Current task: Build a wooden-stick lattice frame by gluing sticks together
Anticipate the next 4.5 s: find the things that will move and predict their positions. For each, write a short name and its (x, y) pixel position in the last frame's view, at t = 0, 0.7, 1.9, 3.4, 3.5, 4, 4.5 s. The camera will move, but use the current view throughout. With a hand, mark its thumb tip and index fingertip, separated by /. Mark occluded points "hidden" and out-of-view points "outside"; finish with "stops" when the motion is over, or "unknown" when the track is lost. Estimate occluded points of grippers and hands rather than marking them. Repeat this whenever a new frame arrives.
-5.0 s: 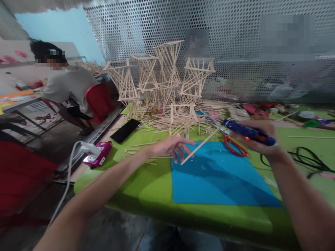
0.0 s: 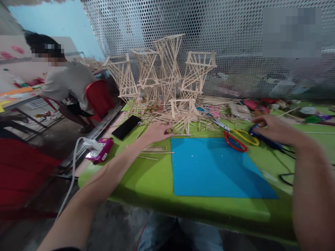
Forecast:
right hand: (250, 127)/(251, 123) (186, 128)/(191, 120) (186, 130)/(188, 122) (185, 131)/(186, 132) stops

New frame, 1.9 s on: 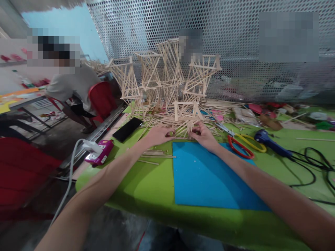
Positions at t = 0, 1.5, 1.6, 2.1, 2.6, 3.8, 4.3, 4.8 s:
left hand: (176, 138)/(174, 133) (174, 137)/(174, 134) (174, 136)/(173, 133) (174, 135)/(174, 132) (174, 135)/(173, 132) (167, 127)/(170, 128) (177, 132)/(174, 131) (176, 129)/(174, 128)
right hand: (188, 134)/(191, 126) (188, 135)/(188, 136) (188, 136)/(188, 136) (187, 136)/(187, 137) (186, 136)/(187, 138) (224, 112)/(217, 127) (216, 113)/(214, 123) (191, 130)/(190, 130)

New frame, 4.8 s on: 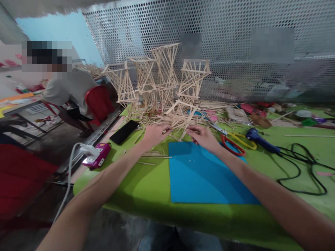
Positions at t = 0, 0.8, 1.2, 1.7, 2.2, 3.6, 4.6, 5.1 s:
wooden-stick lattice frame: (181, 119) (197, 110) (198, 118) (197, 121) (194, 117) (204, 122) (198, 117) (199, 115)
thin wooden stick: (174, 137) (182, 131) (187, 141) (186, 146) (187, 147) (184, 152) (183, 147) (183, 147)
left hand: (172, 130)/(170, 129) (170, 125)/(162, 113) (173, 135)/(172, 115) (176, 140)/(177, 123) (162, 126)/(183, 131) (180, 156)/(173, 122) (172, 148)/(169, 120) (173, 147)/(166, 119)
right hand: (186, 131)/(185, 131) (197, 123)/(197, 131) (201, 130)/(201, 133) (200, 133)/(199, 136) (205, 129)/(198, 131) (193, 150)/(195, 153) (199, 146)/(195, 142) (194, 146)/(193, 146)

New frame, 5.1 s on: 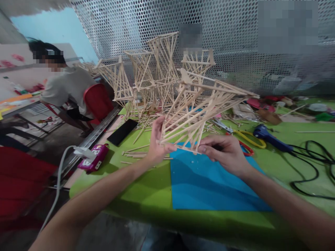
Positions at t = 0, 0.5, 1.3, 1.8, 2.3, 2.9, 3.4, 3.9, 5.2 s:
wooden-stick lattice frame: (203, 113) (199, 112) (200, 118) (209, 126) (219, 133) (211, 126) (219, 132) (219, 132) (203, 115)
thin wooden stick: (185, 149) (184, 145) (187, 152) (189, 157) (192, 163) (186, 160) (192, 162) (190, 162) (181, 148)
right hand: (197, 148)/(196, 147) (197, 145)/(197, 147) (198, 139)/(197, 143) (193, 150)/(192, 150) (202, 138)/(191, 151) (198, 145)/(194, 145) (197, 143)/(183, 142) (199, 144)/(189, 146) (194, 153)/(193, 154)

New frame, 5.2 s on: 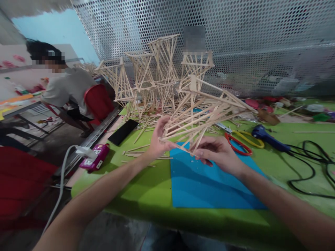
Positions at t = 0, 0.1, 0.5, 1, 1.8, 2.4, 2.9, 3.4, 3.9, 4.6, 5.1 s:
wooden-stick lattice frame: (202, 116) (204, 116) (202, 113) (192, 109) (181, 105) (187, 105) (182, 101) (181, 100) (191, 111) stops
thin wooden stick: (181, 148) (182, 148) (181, 147) (179, 143) (175, 136) (184, 136) (181, 133) (183, 132) (189, 141) (187, 139) (185, 139)
left hand: (175, 145)/(170, 118) (177, 148)/(170, 117) (176, 145)/(170, 117) (166, 137)/(166, 116) (154, 116)/(177, 123) (171, 130)/(178, 122) (171, 128)/(170, 120) (172, 129)/(170, 121) (177, 136)/(175, 124) (176, 135)/(172, 122) (184, 138)/(168, 119)
right hand: (193, 152)/(193, 153) (193, 150)/(194, 150) (195, 146)/(196, 150) (213, 128)/(213, 133) (202, 140)/(200, 139) (192, 141)/(190, 145) (201, 133)/(200, 137) (201, 135)/(201, 130) (197, 139)/(198, 140) (204, 138)/(200, 139) (199, 141)/(198, 134)

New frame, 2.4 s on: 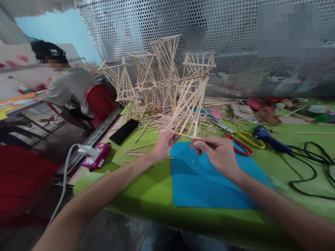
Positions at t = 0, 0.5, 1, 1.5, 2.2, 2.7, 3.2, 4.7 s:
wooden-stick lattice frame: (188, 105) (183, 101) (183, 100) (192, 111) (191, 109) (192, 110) (193, 109) (185, 104)
thin wooden stick: (185, 135) (182, 132) (184, 132) (190, 141) (188, 139) (186, 138) (186, 139) (182, 134)
left hand: (172, 129)/(180, 121) (172, 128)/(172, 120) (173, 129)/(171, 121) (178, 136)/(177, 124) (177, 135)/(173, 122) (185, 138)/(169, 119) (186, 140)/(169, 118) (174, 133)/(165, 117)
right hand: (193, 141)/(191, 145) (202, 132)/(201, 137) (202, 135)/(202, 130) (198, 139)/(199, 140) (205, 138)/(201, 139) (200, 141)/(199, 134) (198, 141)/(198, 140) (217, 137)/(217, 138)

